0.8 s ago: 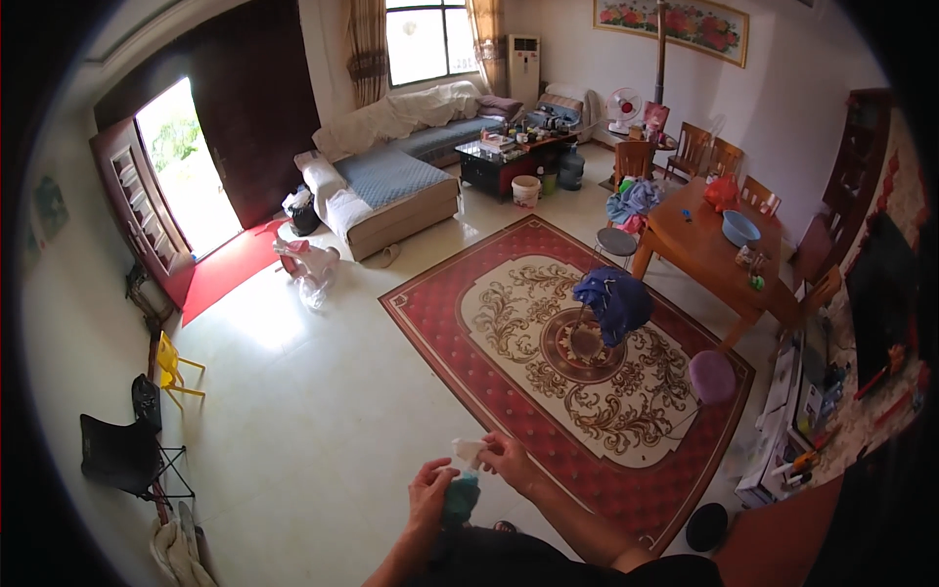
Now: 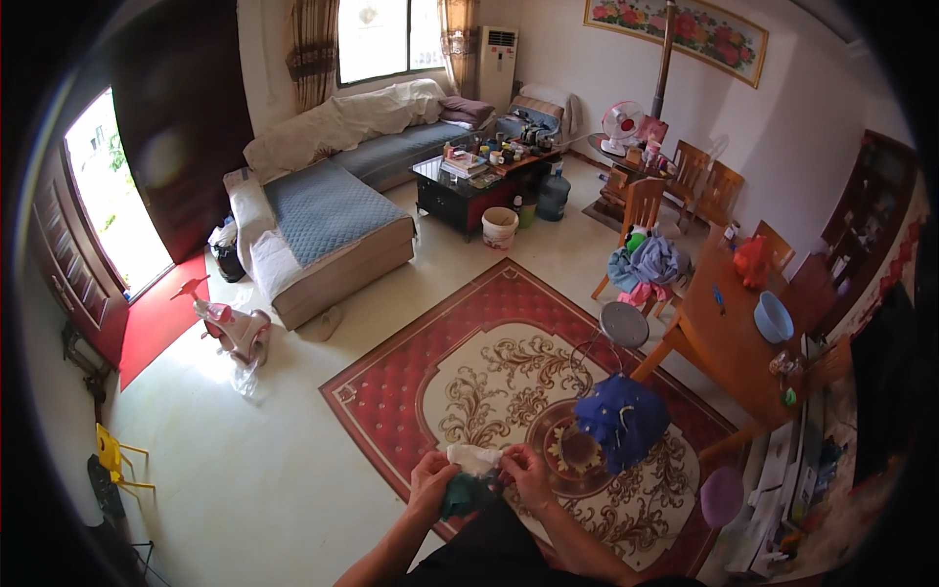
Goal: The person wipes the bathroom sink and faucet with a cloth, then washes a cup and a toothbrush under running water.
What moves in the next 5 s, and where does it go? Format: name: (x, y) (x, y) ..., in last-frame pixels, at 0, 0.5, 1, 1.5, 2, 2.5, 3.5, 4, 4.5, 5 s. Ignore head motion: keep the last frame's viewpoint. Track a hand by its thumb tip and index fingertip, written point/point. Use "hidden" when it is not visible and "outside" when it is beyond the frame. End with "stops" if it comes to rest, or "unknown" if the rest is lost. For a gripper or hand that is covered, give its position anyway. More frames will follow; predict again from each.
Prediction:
teal cloth: (465, 495) (463, 356) (478, 265) (496, 223) (501, 212) (498, 186) (608, 181) (623, 165) (625, 149) (594, 112)
white tissue: (474, 458) (465, 328) (478, 242) (493, 210) (512, 214) hidden hidden hidden hidden hidden
left hand: (457, 463)/(453, 456) (456, 334)/(451, 335) (475, 247)/(477, 249) (496, 213)/(495, 213) (497, 205)/(496, 207) (488, 182)/(501, 180) (613, 173)/(611, 175) (620, 158)/(618, 159) (612, 144)/(619, 150) (585, 106)/(590, 108)
right hand: (500, 457)/(501, 455) (483, 324)/(485, 322) (484, 240)/(485, 238) (498, 211)/(498, 211) (514, 210)/(516, 213) (514, 195)/(505, 202) (597, 186)/(601, 184) (617, 163)/(620, 163) (621, 146)/(619, 141) (653, 134)/(651, 135)

